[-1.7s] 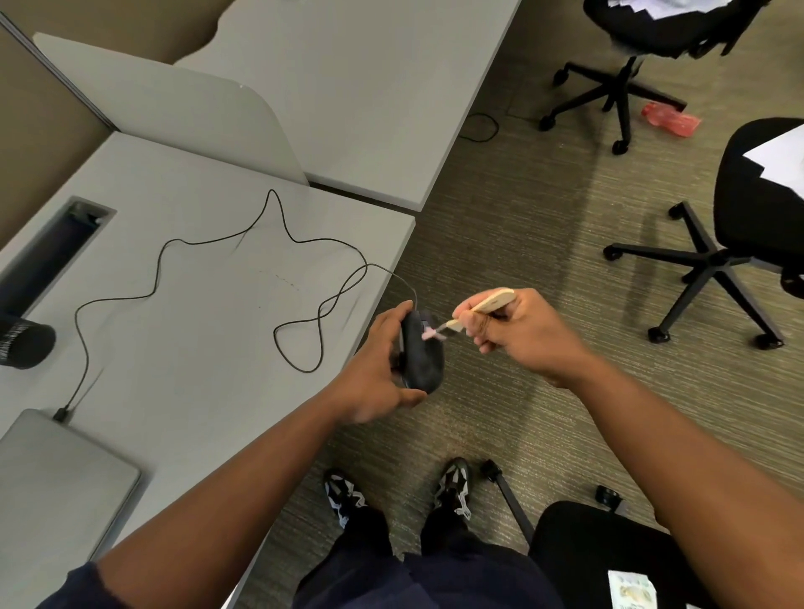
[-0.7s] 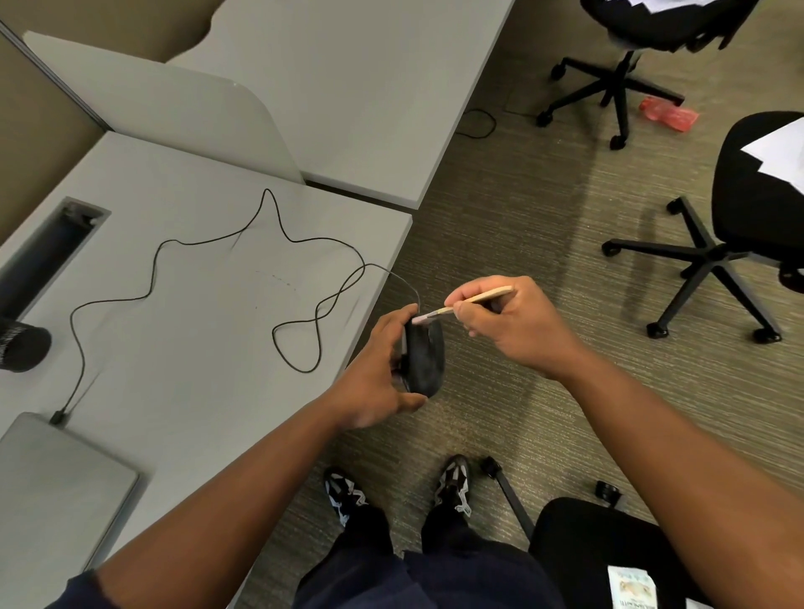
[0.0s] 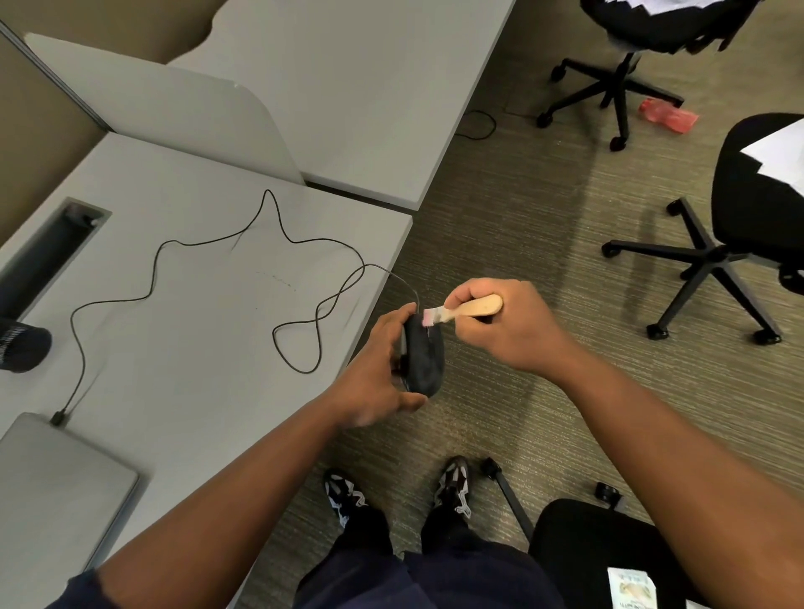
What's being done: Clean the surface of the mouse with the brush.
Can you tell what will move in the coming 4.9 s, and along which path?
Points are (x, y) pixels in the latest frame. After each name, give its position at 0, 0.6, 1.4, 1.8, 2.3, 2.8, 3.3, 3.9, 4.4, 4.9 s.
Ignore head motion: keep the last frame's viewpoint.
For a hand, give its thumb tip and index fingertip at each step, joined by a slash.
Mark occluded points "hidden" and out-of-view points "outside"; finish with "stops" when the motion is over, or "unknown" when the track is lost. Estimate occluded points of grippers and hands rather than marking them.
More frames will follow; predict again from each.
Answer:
small wooden-handled brush: (462, 310) (457, 335) (458, 332) (461, 327) (476, 305) (472, 320) (468, 305) (461, 312) (480, 301) (491, 306)
left hand: (429, 404)/(420, 305) (428, 408)/(414, 310) (428, 412)/(415, 315) (430, 415)/(421, 317) (423, 416)/(419, 314) (422, 411)/(414, 311) (423, 412)/(409, 303) (424, 413)/(410, 302) (425, 405)/(414, 308) (422, 392)/(409, 319)
right hand: (459, 323)/(448, 319) (448, 340)/(440, 345) (452, 340)/(447, 344) (455, 332)/(450, 336) (471, 314)/(465, 307) (472, 319)/(464, 321) (467, 308)/(458, 305) (465, 313)/(458, 316) (479, 295)/(472, 297) (492, 301)/(480, 303)

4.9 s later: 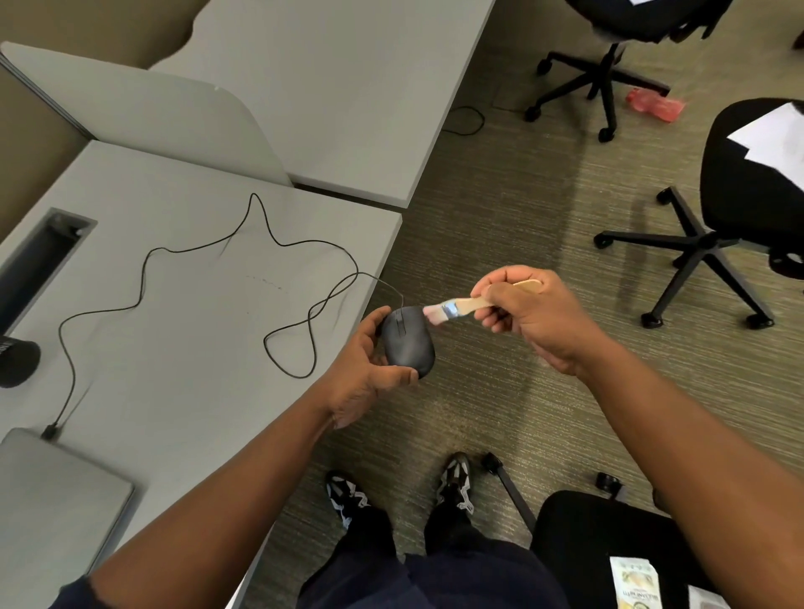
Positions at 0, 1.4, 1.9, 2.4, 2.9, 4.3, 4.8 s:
black wired mouse: (407, 342) (399, 324) (394, 323) (397, 320) (396, 322) stops
small wooden-handled brush: (481, 301) (479, 328) (466, 327) (467, 315) (451, 320) (442, 356) (428, 353)
left hand: (416, 391)/(400, 317) (415, 350)/(384, 305) (403, 331)/(381, 305) (395, 323)/(379, 301) (391, 325)/(377, 300) (380, 320)/(363, 302) (376, 318)/(364, 306)
right hand: (482, 296)/(470, 298) (477, 322)/(471, 333) (468, 332)/(456, 339) (469, 320)/(456, 324) (452, 329)/(438, 320) (441, 370)/(439, 377) (435, 365)/(414, 359)

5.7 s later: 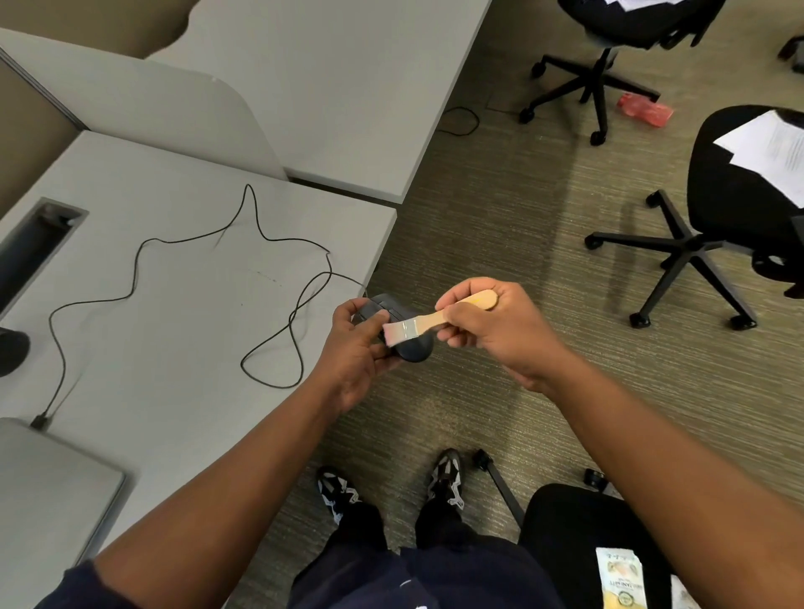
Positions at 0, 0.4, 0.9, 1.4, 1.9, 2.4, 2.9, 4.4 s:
small wooden-handled brush: (440, 318) (469, 307) (455, 323) (455, 296) (444, 303) (448, 299) (443, 293) (449, 285)
left hand: (388, 317)/(375, 301) (388, 317)/(379, 302) (386, 312)/(385, 307) (400, 343)/(394, 314) (396, 349)/(386, 308) (400, 351)/(388, 304) (409, 352)/(384, 311) (411, 360)/(359, 281)
right hand: (450, 317)/(443, 312) (475, 298)/(469, 302) (465, 317)/(457, 318) (456, 291)/(460, 292) (446, 308)/(445, 311) (449, 298)/(450, 300) (437, 297)/(455, 283) (449, 275)/(447, 281)

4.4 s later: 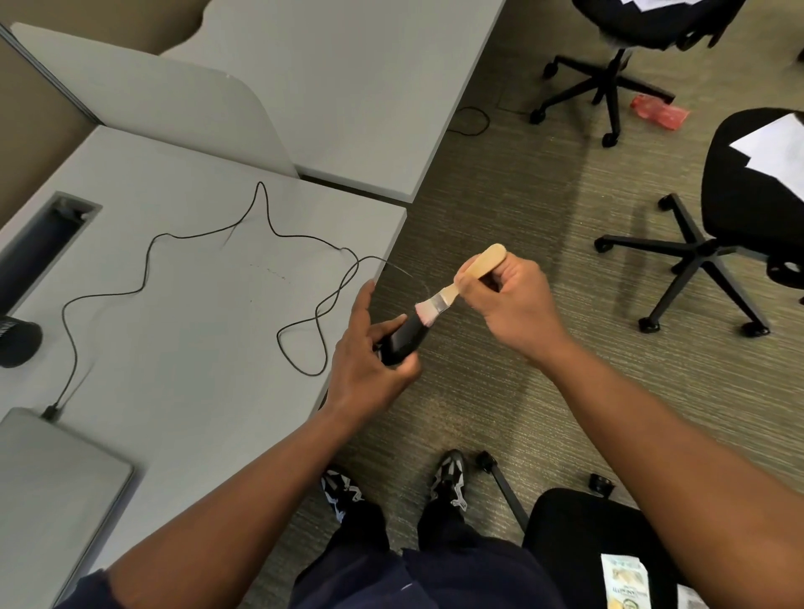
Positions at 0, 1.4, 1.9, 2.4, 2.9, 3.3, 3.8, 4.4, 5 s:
small wooden-handled brush: (460, 285) (434, 312) (457, 291) (480, 271) (480, 272) (479, 276) (485, 278) (477, 259) (465, 270)
left hand: (419, 360)/(369, 279) (414, 357)/(366, 277) (414, 359)/(368, 279) (413, 356)/(377, 280) (402, 353)/(404, 305) (406, 359)/(401, 316) (409, 366)/(401, 322) (413, 367)/(404, 322) (415, 372)/(408, 327)
right hand: (460, 275)/(458, 282) (437, 318)/(431, 313) (464, 293)/(455, 293) (478, 276)/(472, 274) (478, 282)/(472, 275) (478, 284)/(474, 277) (479, 286)/(474, 280) (477, 263)/(473, 257) (460, 275)/(456, 272)

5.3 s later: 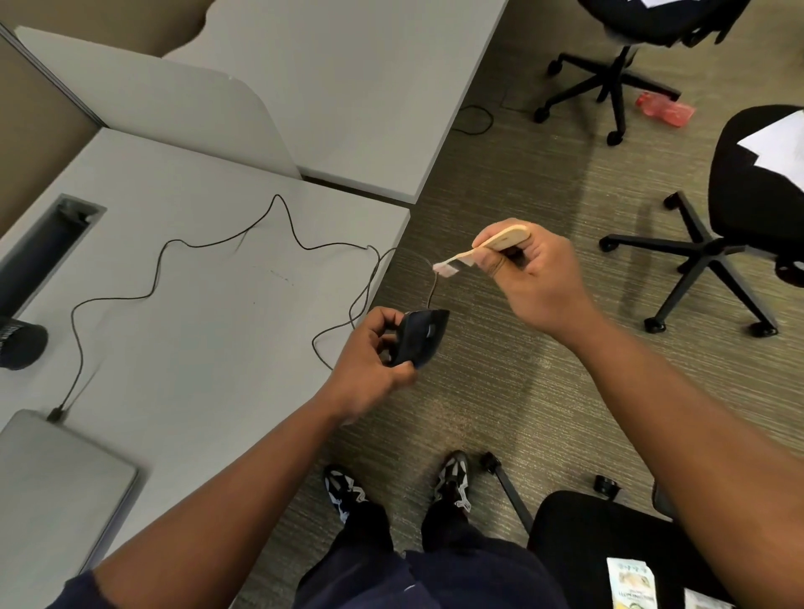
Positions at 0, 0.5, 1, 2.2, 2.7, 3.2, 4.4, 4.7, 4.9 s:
black wired mouse: (421, 337) (428, 347) (414, 334) (394, 298) (387, 294) (381, 290) (399, 296) (399, 307) (399, 310)
small wooden-handled brush: (481, 251) (473, 259) (501, 236) (462, 288) (471, 289) (463, 315) (480, 285) (454, 309) (464, 296)
left hand: (415, 374)/(409, 329) (417, 381)/(416, 339) (403, 367)/(405, 318) (386, 305)/(387, 290) (389, 300)/(384, 287) (388, 292)/(370, 283) (389, 300)/(388, 283) (406, 290)/(400, 285) (409, 301)/(404, 291)
right hand: (474, 256)/(471, 254) (472, 258)/(466, 256) (496, 235)/(495, 233) (461, 293)/(453, 289) (468, 292)/(462, 283) (462, 309)/(456, 306) (473, 295)/(469, 282) (449, 324)/(442, 309) (462, 303)/(455, 291)

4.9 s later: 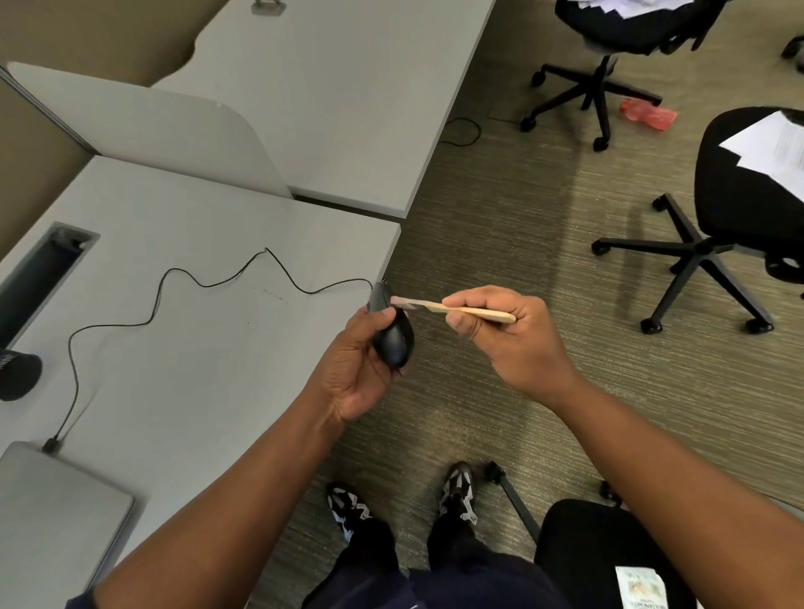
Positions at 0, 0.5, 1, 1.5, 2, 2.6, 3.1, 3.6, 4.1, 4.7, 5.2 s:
black wired mouse: (391, 326) (395, 322) (381, 315) (379, 328) (376, 333) (377, 337) stops
small wooden-handled brush: (454, 310) (446, 316) (455, 321) (447, 320) (446, 303) (454, 301) (458, 303) (459, 295) (462, 290) (457, 284) (452, 283)
left hand: (400, 317)/(396, 307) (394, 318)/(394, 303) (383, 309)/(386, 308) (378, 336)/(393, 320) (367, 332)/(390, 312) (370, 341)/(394, 320) (369, 343)/(393, 320) (371, 342)/(397, 319) stops
right hand: (452, 318)/(445, 306) (444, 327)/(433, 315) (457, 329)/(447, 319) (447, 327)/(437, 323) (447, 308)/(439, 305) (453, 304)/(445, 298) (457, 306)/(448, 295) (465, 303)/(455, 289) (465, 294)/(454, 284) (461, 291)/(450, 281) (460, 291)/(447, 278)

